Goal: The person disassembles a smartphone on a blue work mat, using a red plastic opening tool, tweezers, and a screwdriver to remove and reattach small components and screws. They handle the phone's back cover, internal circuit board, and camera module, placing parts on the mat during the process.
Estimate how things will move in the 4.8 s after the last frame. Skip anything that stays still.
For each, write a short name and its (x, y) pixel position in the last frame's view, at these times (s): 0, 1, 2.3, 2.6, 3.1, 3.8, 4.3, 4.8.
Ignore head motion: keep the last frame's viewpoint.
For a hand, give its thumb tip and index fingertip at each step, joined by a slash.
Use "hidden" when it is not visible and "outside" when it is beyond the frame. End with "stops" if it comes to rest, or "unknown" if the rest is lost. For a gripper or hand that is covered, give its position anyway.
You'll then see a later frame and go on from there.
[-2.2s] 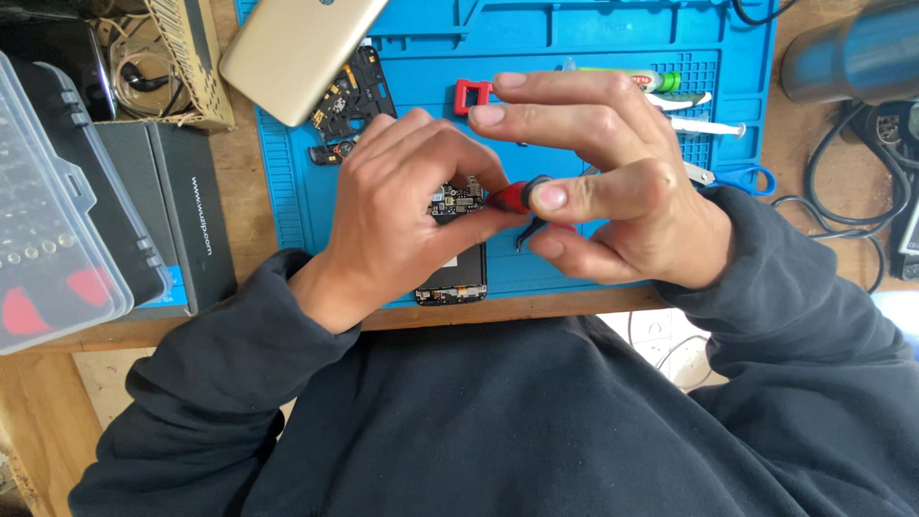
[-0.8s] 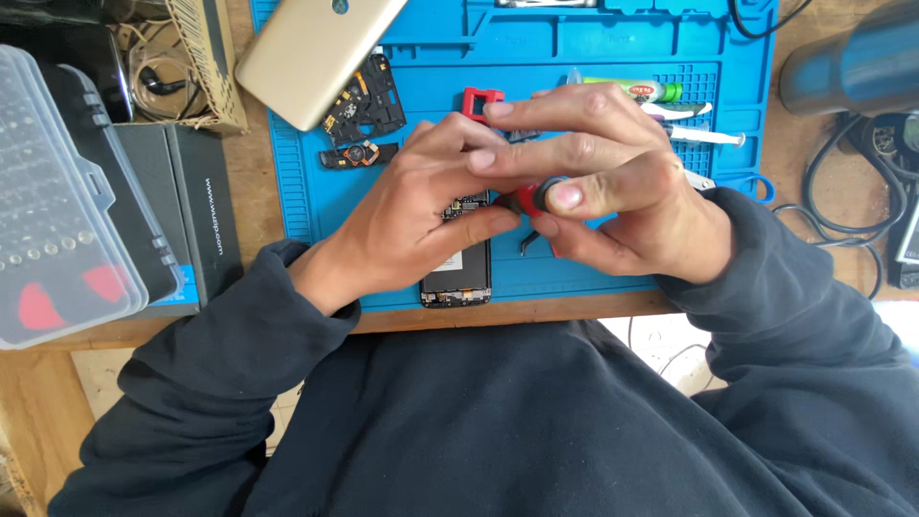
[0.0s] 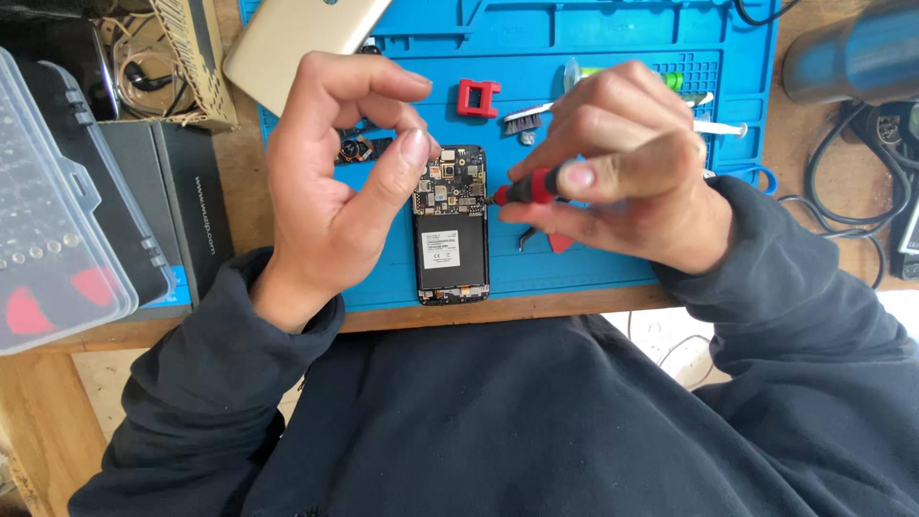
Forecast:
red and black screwdriver: (531, 188) (817, 137) (585, 238) (585, 248) (595, 256) stops
black motherboard cover with camera lens: (366, 93) (366, 93) (366, 93) (366, 93) (371, 107) (365, 153) stops
gold phone back cover: (306, 32) (306, 32) (306, 32) (306, 32) outside (329, 18) (314, 7) (312, 10)
left hand: (413, 132)/(411, 94) (377, 101)/(361, 53) (391, 131)/(369, 38) (393, 125)/(373, 32) (397, 131)/(371, 55) (351, 104)/(351, 62) (365, 179)/(364, 103) (377, 173)/(362, 99)
right hand: (510, 222)/(558, 175) (791, 153)/(789, 127) (557, 254)/(575, 226) (555, 252)/(576, 226) (554, 245)/(572, 224) stops

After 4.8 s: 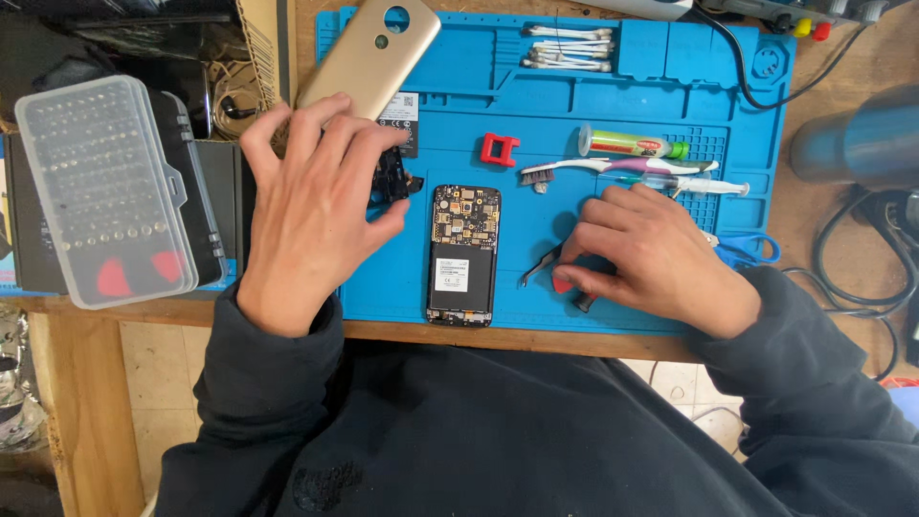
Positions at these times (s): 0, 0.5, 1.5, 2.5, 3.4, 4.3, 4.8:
black motherboard cover with camera lens: (389, 175) (401, 169) (534, 242) (594, 202) (580, 201) (533, 220) (540, 222)
small round fingerprint sensor with flex cable: hidden hidden hidden (403, 178) hidden (503, 250) (521, 271)
gold phone back cover: (366, 65) (380, 79) stops
left hand: (402, 197)/(396, 136) (407, 226)/(345, 83) (519, 287)/(512, 168) (393, 192)/(394, 151) (401, 157)/(398, 170) (489, 252)/(491, 230) (523, 278)/(523, 239)
right hand: (560, 278)/(569, 259) (565, 271)/(574, 257) (535, 280)/(549, 187) (566, 247)/(618, 166) (558, 242)/(594, 167) (539, 285)/(528, 250) (542, 277)/(538, 265)

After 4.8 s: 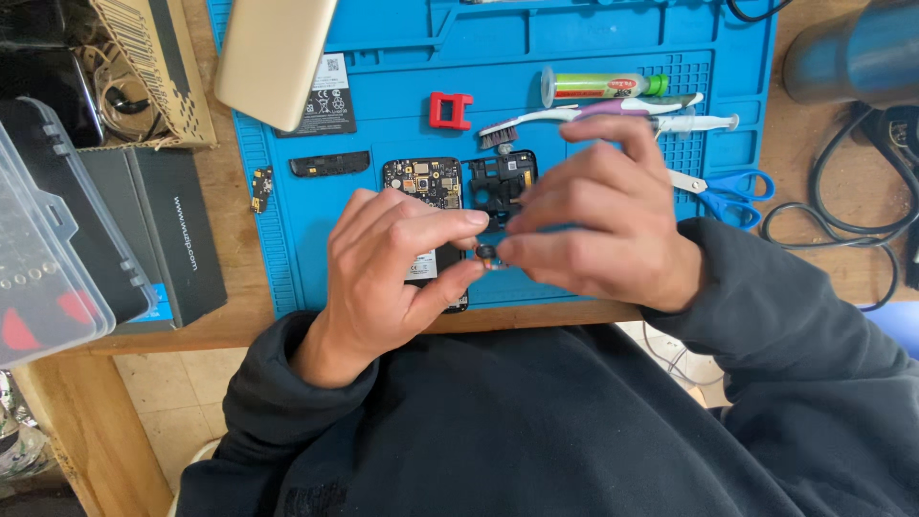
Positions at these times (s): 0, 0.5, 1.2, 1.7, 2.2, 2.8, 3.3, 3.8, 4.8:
small round fingerprint sensor with flex cable: (485, 253) (490, 290) (497, 288) (435, 271) (405, 216) (415, 221) (419, 225) (367, 225) (418, 224)
left hand: (485, 267)/(479, 221) (497, 318)/(496, 269) (503, 307)/(502, 266) (457, 282)/(422, 252) (428, 216)/(393, 200) (438, 212)/(402, 197) (441, 219)/(404, 200) (398, 222)/(359, 187) (433, 222)/(402, 200)
right hand: (506, 262)/(501, 249) (500, 299)/(514, 289) (506, 294)/(517, 285) (535, 261)/(523, 252) (547, 230)/(539, 203) (539, 235)/(527, 207) (535, 234)/(519, 212) (526, 229)/(516, 206) (521, 204)/(515, 195)

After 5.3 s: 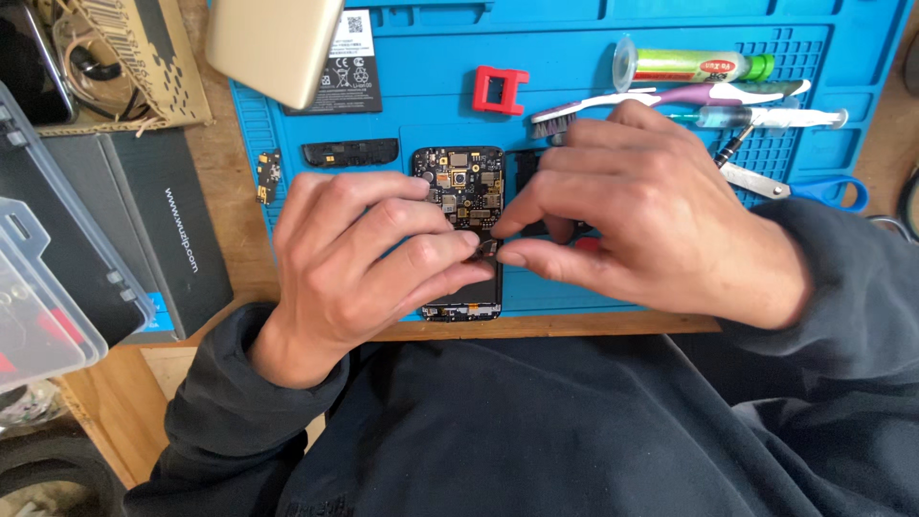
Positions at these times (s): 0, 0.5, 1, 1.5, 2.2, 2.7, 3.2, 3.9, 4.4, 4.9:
small round fingerprint sensor with flex cable: (487, 248) (471, 212) (450, 220) (453, 223) (454, 221) (454, 218) (454, 218) (460, 223) (461, 223) (454, 218)
left hand: (502, 257)/(464, 240) (468, 241)/(423, 206) (426, 199)/(416, 207) (414, 196)/(416, 221) (418, 202)/(419, 223) (415, 199)/(427, 225) (428, 198)/(436, 224) (441, 231)/(450, 227) (449, 229)/(463, 227) (437, 237)/(449, 217)
right hand: (504, 255)/(507, 224) (488, 214)/(509, 203) (468, 223)/(487, 209) (476, 219)/(488, 199) (467, 208)/(491, 195) (468, 201)/(496, 196) (467, 205)/(495, 194) (593, 268)/(595, 259) (605, 264)/(608, 237) (574, 269)/(564, 219)

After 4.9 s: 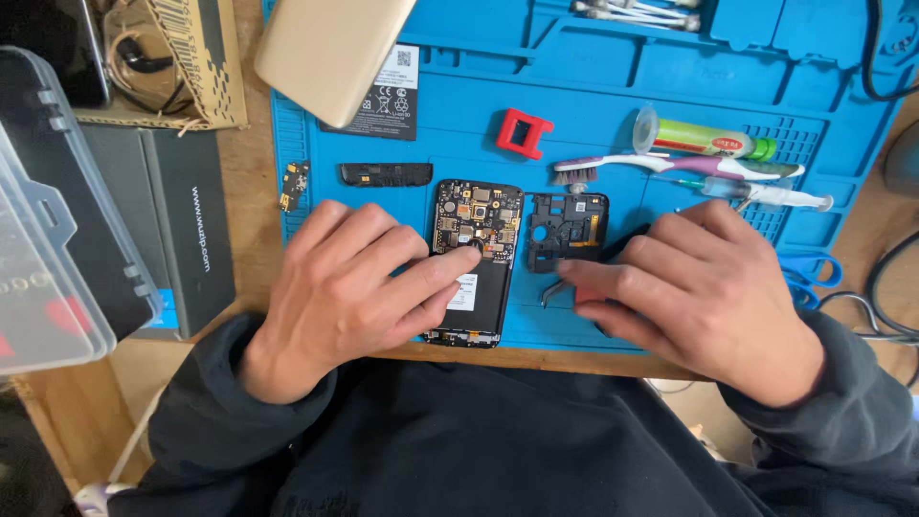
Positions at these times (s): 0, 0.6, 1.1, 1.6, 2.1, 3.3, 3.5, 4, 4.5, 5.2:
small round fingerprint sensor with flex cable: (474, 247) (469, 249) (459, 245) (459, 245) (453, 244) (459, 244) (459, 247) (477, 242) (476, 240) (462, 246)
left hand: (456, 264)/(469, 246) (421, 252)/(444, 240) (413, 249)/(434, 240) (413, 248)/(433, 238) (407, 246)/(427, 239) (414, 247)/(441, 241) (419, 252)/(443, 241) (446, 265)/(480, 241) (448, 255)/(480, 248) (425, 256)/(430, 225)
right hand: (580, 308)/(575, 260) (530, 293)/(481, 224) (504, 278)/(472, 223) (521, 262)/(472, 222) (501, 263)/(463, 222) (518, 246)/(466, 217) (528, 244)/(466, 214) (630, 350)/(618, 329) (621, 334)/(613, 316) (559, 274)/(583, 171)

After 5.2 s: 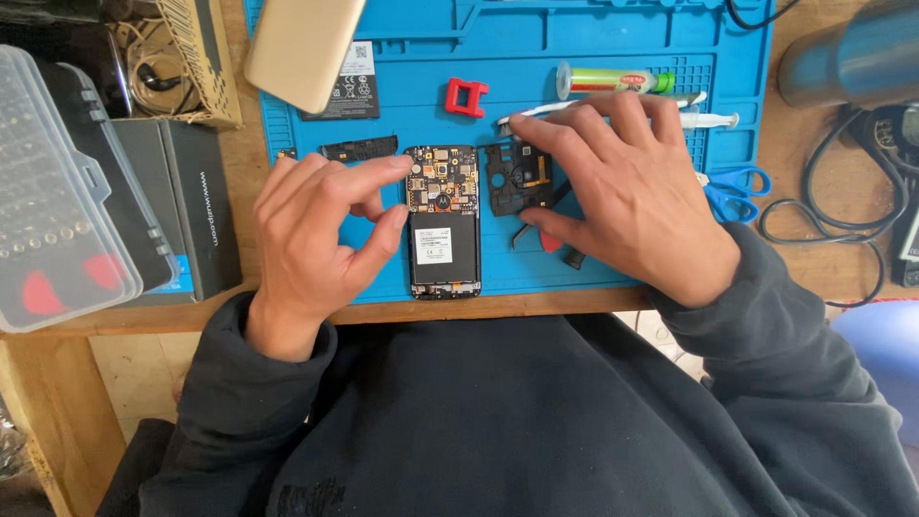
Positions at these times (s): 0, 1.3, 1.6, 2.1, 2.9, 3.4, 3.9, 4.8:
black motherboard cover with camera lens: (518, 177) (537, 175) (451, 91) (497, 167) (549, 182) (494, 171) (446, 196) (440, 190)
left hand: (401, 196)/(401, 165) (572, 225)/(557, 118) (446, 118)/(486, 20) (482, 145)/(564, 107) (526, 207)/(578, 94) (388, 220)/(362, 153) (382, 191)/(393, 174) (394, 198)/(402, 171)
right hand: (526, 220)/(521, 115) (586, 184)/(571, 101) (599, 198)/(600, 90) (536, 241)/(585, 112) (548, 228)/(602, 115) (484, 216)/(519, 114) (432, 225)/(456, 138) (432, 212)/(454, 138)

